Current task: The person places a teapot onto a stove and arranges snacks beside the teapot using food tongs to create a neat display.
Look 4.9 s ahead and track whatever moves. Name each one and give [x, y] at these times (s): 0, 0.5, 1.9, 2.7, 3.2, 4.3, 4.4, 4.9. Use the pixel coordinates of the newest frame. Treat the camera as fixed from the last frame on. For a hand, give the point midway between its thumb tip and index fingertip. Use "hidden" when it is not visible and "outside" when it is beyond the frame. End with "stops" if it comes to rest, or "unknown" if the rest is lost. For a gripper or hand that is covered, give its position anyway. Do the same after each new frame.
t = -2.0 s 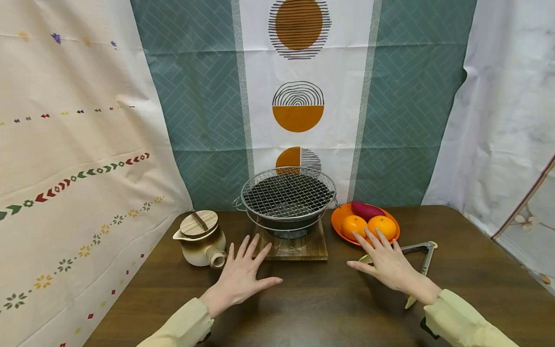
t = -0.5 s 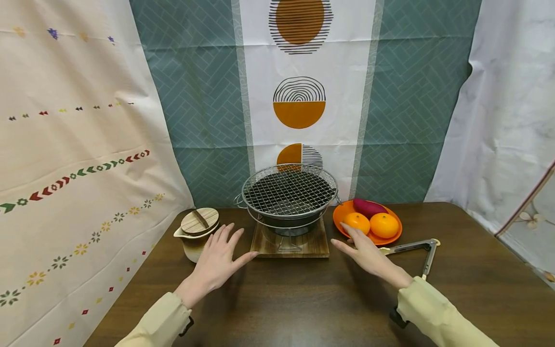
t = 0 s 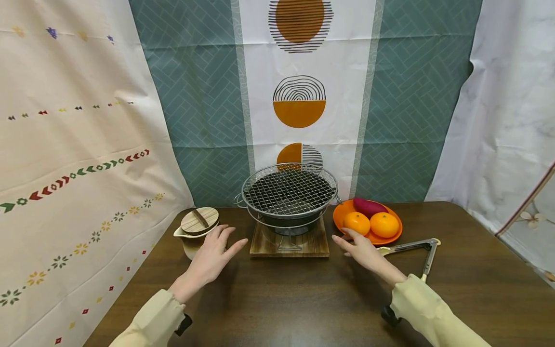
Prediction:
left hand: [236, 235] [225, 233] [202, 238] [202, 251] [206, 252] [213, 246] stops
right hand: [335, 233] [332, 236] [326, 239] [322, 243] stops

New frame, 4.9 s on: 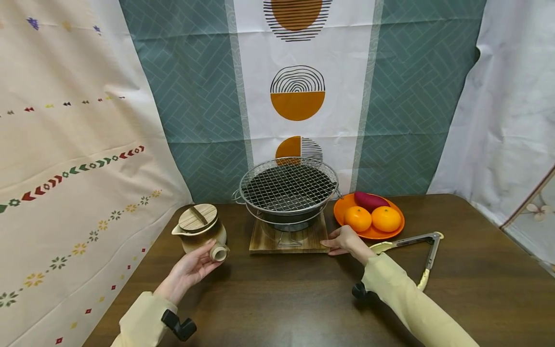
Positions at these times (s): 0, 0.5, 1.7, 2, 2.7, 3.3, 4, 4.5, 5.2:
ceramic teapot with wooden lid: [202, 233] [202, 233] [206, 231] [205, 227] [200, 213] [195, 202] [196, 192] [203, 184] [210, 176]
left hand: [211, 245] [211, 244] [210, 246] [207, 242] [202, 228] [196, 219] [195, 209] [200, 200] [208, 192]

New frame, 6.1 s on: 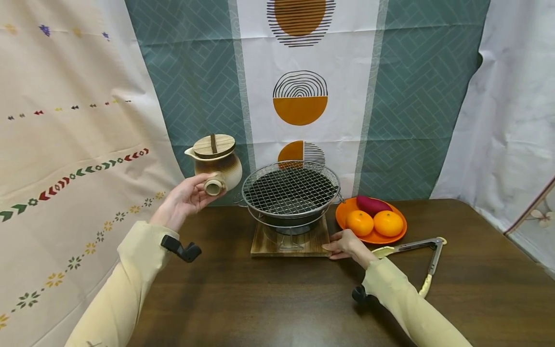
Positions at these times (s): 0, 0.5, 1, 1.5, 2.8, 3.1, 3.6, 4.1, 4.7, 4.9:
ceramic teapot with wooden lid: [216, 164] [226, 157] [237, 155] [248, 157] [269, 159] stops
left hand: [213, 177] [223, 170] [234, 166] [244, 166] [265, 167] [266, 167] stops

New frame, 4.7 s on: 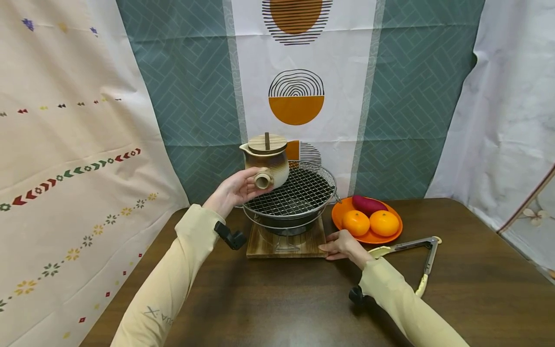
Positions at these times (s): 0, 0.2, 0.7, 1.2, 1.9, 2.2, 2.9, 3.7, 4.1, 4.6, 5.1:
left hand: [264, 171] [264, 171] [262, 173] [259, 173] [248, 182] [245, 185] [240, 194] [232, 204] [231, 209] [232, 219] [232, 227]
right hand: [320, 244] [320, 244] [320, 246] [319, 246] [320, 246] [320, 246] [320, 246] [323, 243] [325, 240] [329, 241] [340, 240]

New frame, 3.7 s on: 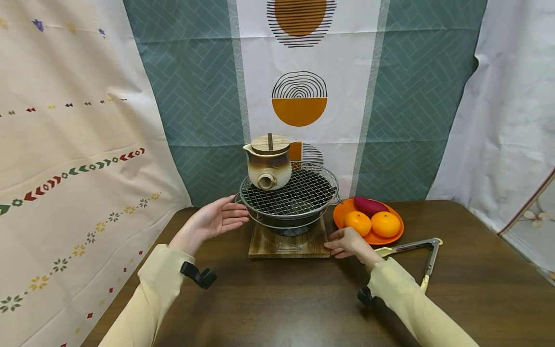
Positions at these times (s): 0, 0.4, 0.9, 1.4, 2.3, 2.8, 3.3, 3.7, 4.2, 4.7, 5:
left hand: [236, 202] [236, 208] [236, 217] [236, 225] [237, 234] [239, 238] [243, 240] [246, 240] [247, 241] [250, 245] [250, 246]
right hand: [325, 241] [328, 239] [331, 239] [343, 238] [371, 244] [394, 245] [415, 251] [421, 256] [421, 259] stops

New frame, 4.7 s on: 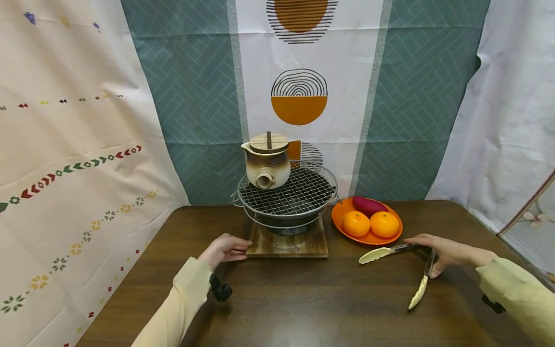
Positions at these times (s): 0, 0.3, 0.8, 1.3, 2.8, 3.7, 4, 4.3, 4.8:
metal tongs with cream tips: [414, 257] [413, 257] [412, 256] [407, 245] [416, 218] [417, 227] [417, 228] [419, 229] [421, 231]
right hand: [416, 260] [416, 261] [419, 261] [414, 250] [428, 231] [436, 233] stops

